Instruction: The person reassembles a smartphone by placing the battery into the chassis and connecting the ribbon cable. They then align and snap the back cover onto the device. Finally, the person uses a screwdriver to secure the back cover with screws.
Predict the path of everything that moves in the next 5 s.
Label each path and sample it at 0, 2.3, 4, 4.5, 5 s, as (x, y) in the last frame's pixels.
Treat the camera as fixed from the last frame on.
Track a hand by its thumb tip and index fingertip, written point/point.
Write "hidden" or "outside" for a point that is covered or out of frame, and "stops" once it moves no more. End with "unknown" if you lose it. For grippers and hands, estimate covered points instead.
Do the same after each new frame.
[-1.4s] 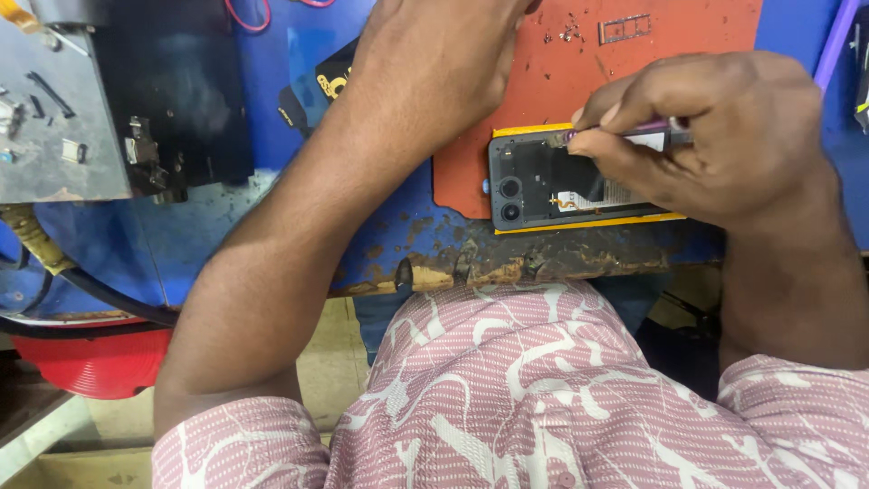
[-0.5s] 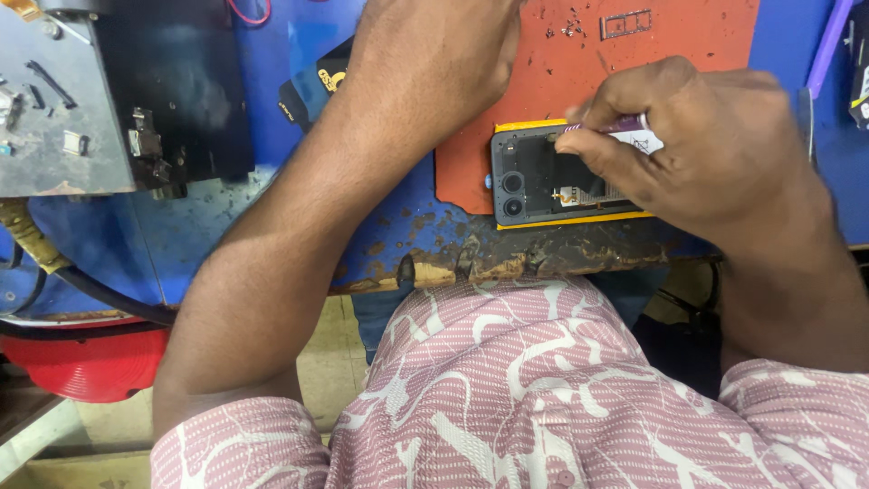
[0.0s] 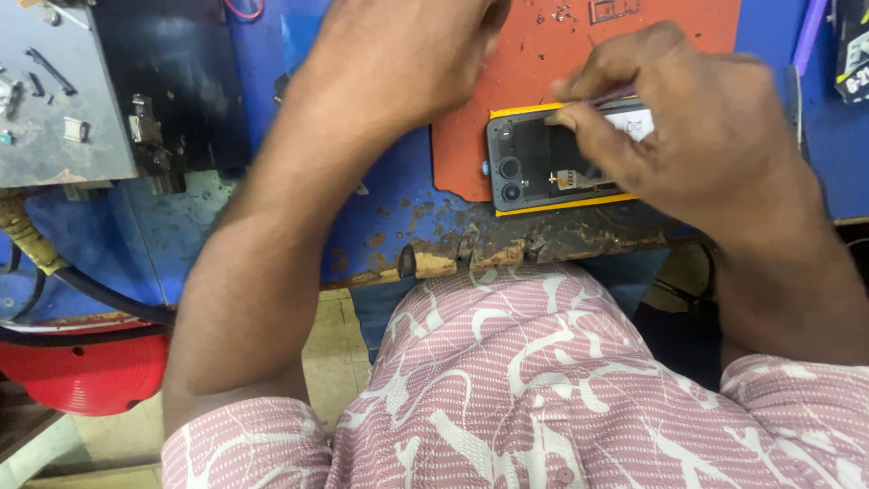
purple precision screwdriver: (608, 98) (648, 21) (653, 201) (642, 195) (648, 197)
right hand: (568, 122)/(600, 87) (690, 23)/(697, 68) (609, 202)/(644, 195) (602, 203)/(631, 197) (595, 205)/(635, 186)

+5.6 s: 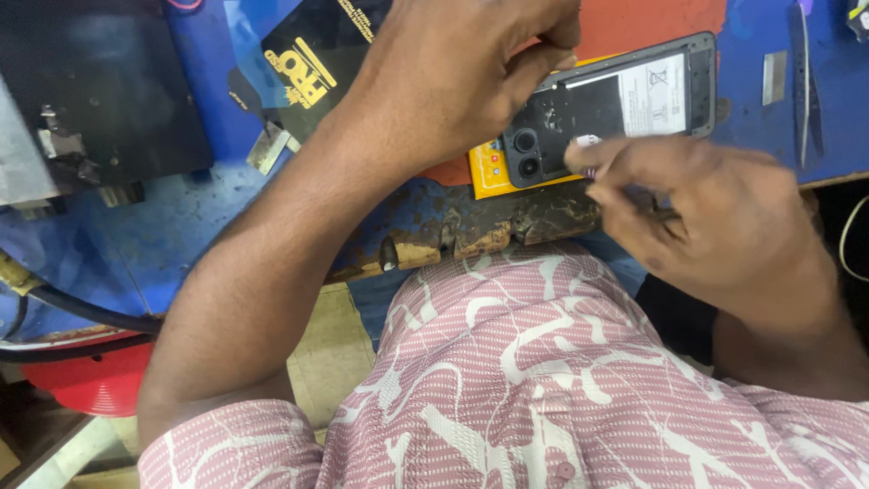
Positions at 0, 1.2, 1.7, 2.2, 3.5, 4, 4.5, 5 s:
purple precision screwdriver: (644, 182) (712, 84) (660, 137) (635, 147) (624, 146) outside outside outside
left hand: (545, 61)/(556, 38) (573, 96)/(554, 63) (542, 106)/(562, 32) (547, 115)/(564, 34) (550, 119)/outside outside outside (593, 52)/(582, 23)
right hand: (588, 185)/(627, 148) (646, 86)/(743, 58) (617, 132)/(658, 131) (601, 139)/(648, 117) (582, 138)/(619, 110) (704, 32)/outside (712, 9)/outside (702, 1)/outside

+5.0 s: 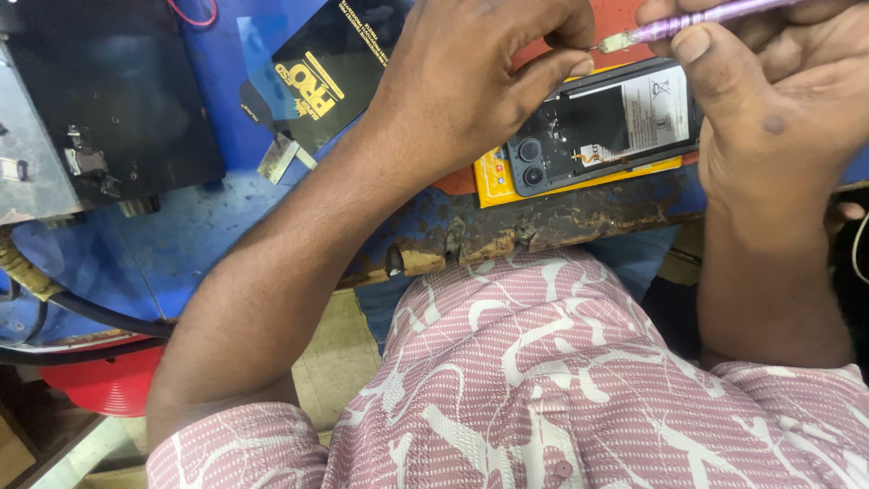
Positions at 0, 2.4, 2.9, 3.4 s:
purple precision screwdriver: (706, 16) (554, 89) hidden hidden
right hand: (683, 22)/(704, 8) (525, 115)/(551, 86) outside/(640, 23) outside/(689, 38)

